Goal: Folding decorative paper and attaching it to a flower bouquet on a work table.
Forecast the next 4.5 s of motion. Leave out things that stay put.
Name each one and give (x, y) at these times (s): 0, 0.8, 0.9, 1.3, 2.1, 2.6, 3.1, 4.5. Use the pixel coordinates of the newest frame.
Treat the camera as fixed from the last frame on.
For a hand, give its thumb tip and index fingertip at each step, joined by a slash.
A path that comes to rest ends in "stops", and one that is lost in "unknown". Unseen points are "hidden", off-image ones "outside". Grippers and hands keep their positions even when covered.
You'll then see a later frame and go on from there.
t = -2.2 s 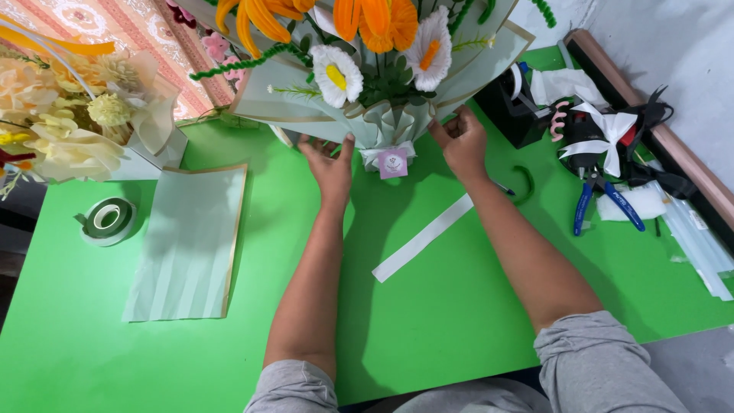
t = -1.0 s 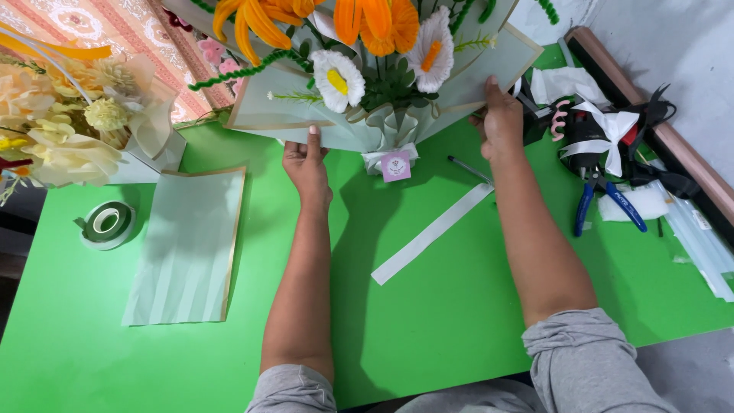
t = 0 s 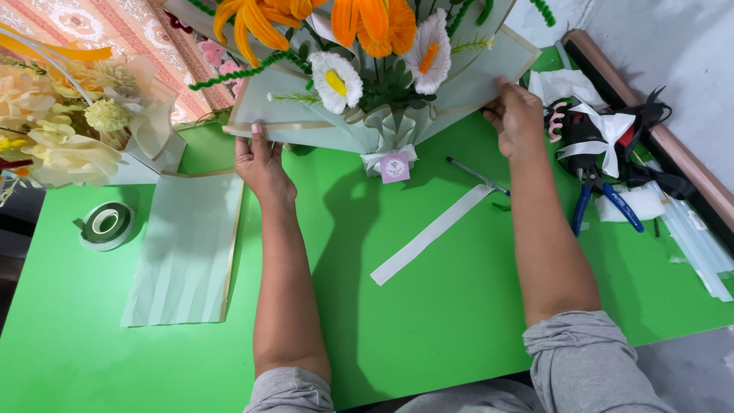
pale green wrapping paper sheet with gold trim: (186, 248) (186, 248) (186, 248) (185, 251) (384, 292) (411, 275) (424, 227) (427, 253)
left hand: (256, 127)/(253, 121) (215, 145)/(204, 132) (216, 154)/(209, 140) (238, 257)/(212, 229) (432, 293)/(413, 240) (386, 227)/(393, 209) (362, 209)/(337, 185) (372, 220)/(362, 194)
right hand: (500, 77)/(499, 92) (528, 71)/(514, 71) (531, 80)/(520, 77) (473, 168)/(474, 146) (411, 237)/(404, 212) (438, 229)/(428, 209) (465, 190)/(470, 172) (457, 197)/(452, 187)

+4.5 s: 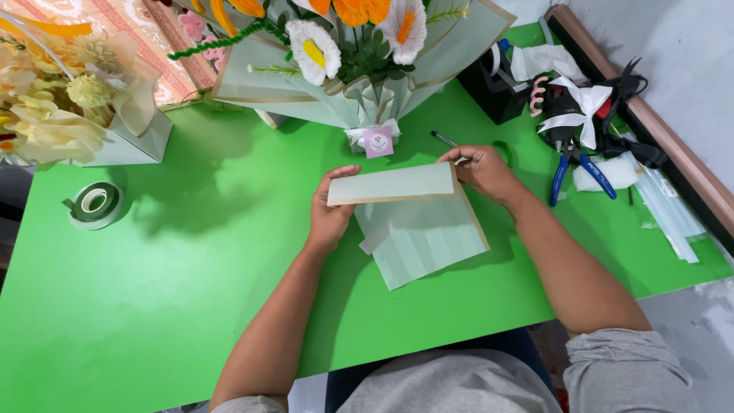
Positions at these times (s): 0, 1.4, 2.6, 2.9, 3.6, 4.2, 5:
pale green wrapping paper sheet with gold trim: (413, 220) (424, 247) (412, 214) (421, 217) (447, 216) (417, 253) (418, 247)
left hand: (361, 193)/(351, 167) (365, 204)/(368, 189) (342, 193)/(328, 171) (366, 197)/(359, 177) (376, 207)/(366, 173) (360, 189)/(361, 181) (366, 206)/(368, 198)
right hand: (443, 170)/(439, 160) (435, 193)/(419, 192) (457, 184)/(457, 152) (462, 187)/(458, 148) (432, 163)/(433, 160) (437, 177)/(432, 166) (436, 190)/(433, 180)

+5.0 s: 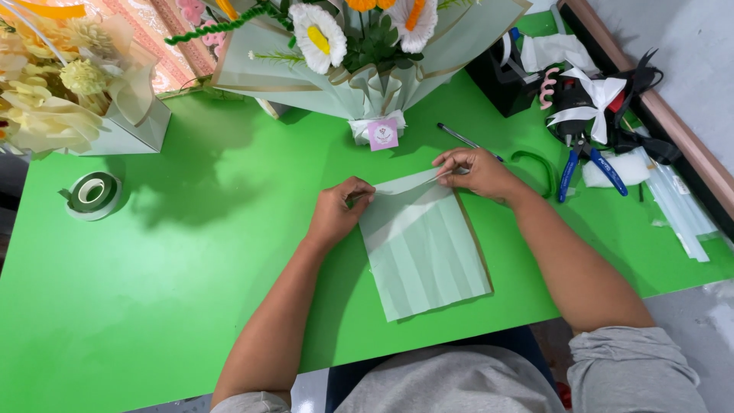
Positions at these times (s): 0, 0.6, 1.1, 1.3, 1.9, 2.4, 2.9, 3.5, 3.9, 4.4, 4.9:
left hand: (369, 200)/(371, 192) (376, 199)/(367, 197) (369, 189)/(361, 176) (367, 187)/(366, 179) (362, 183)/(361, 179) (375, 192)/(373, 191) (383, 200)/(377, 179) (378, 206)/(379, 189) (381, 206)/(381, 200) (381, 212)/(378, 204) (389, 228)/(379, 222)
right hand: (441, 184)/(437, 175) (444, 178)/(445, 174) (444, 175)/(440, 156) (441, 174)/(438, 167) (444, 164)/(439, 158) (444, 170)/(442, 166) (444, 168)/(440, 160) (429, 202)/(418, 177) (420, 208)/(420, 197) (422, 206)/(426, 200) (427, 215)/(433, 211)

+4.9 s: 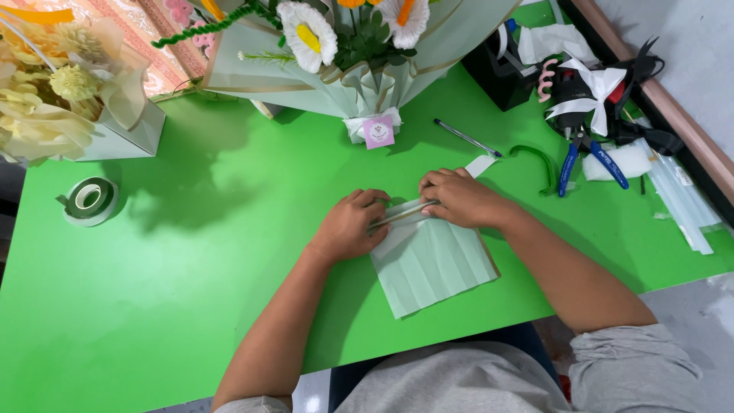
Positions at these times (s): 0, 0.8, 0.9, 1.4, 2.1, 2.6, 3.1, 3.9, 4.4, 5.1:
pale green wrapping paper sheet with gold trim: (430, 252) (422, 227) (422, 228) (422, 231) stops
left hand: (387, 227)/(377, 221) (385, 208)/(380, 201) (385, 205)/(380, 199) (384, 207)/(379, 195) (383, 207)/(377, 198) (385, 204)/(377, 201) (383, 203)/(377, 203) (384, 214)/(372, 203) (385, 214)/(372, 207) (385, 212)/(377, 200)
right hand: (425, 212)/(431, 208) (419, 192)/(419, 183) (419, 192)/(415, 178) (418, 196)/(419, 179) (415, 191)/(415, 184) (417, 189)/(417, 180) (417, 194)/(417, 187) (421, 198)/(424, 186) (429, 199)/(424, 189) (429, 209)/(427, 195)

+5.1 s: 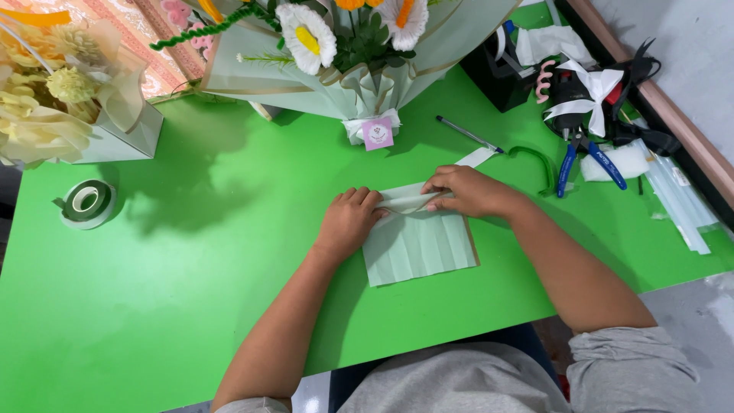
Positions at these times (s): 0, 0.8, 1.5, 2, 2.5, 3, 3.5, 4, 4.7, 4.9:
right hand: (429, 210)/(427, 196) (433, 204)/(436, 196) (432, 199)/(436, 191) (435, 195)/(437, 189) (431, 197)/(427, 184) (432, 197)/(433, 186) (430, 197)/(435, 186) (432, 199)/(436, 190) stops

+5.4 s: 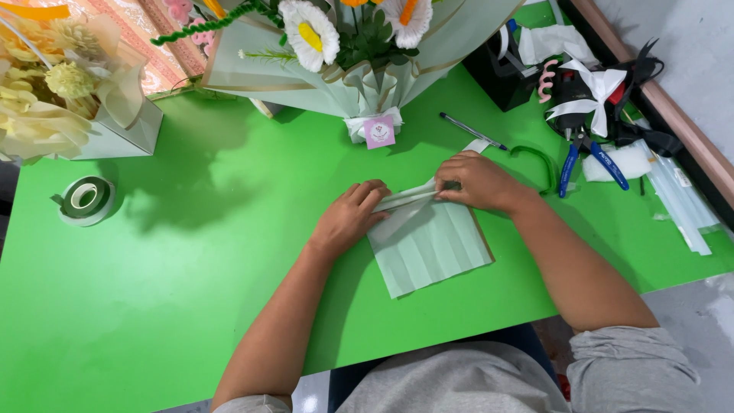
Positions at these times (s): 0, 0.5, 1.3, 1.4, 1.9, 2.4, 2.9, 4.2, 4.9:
pale green wrapping paper sheet with gold trim: (427, 237) (423, 239) (416, 236) (414, 228) (412, 219) (406, 146) (400, 181) (405, 215) (402, 166)
left hand: (387, 213)/(384, 196) (386, 214)/(376, 207) (383, 207)/(380, 195) (376, 200)/(380, 182) (371, 187)/(376, 184) (380, 173)/(382, 182) (382, 219)/(380, 219) (329, 190)/(312, 162) (294, 187)/(294, 192)
right hand: (440, 197)/(444, 192) (439, 200)/(435, 184) (435, 196)/(432, 186) (433, 184)/(433, 177) (429, 171)/(433, 173) (446, 159)/(447, 165) (446, 216)/(445, 212) (464, 180)/(463, 168) (490, 156)/(496, 149)

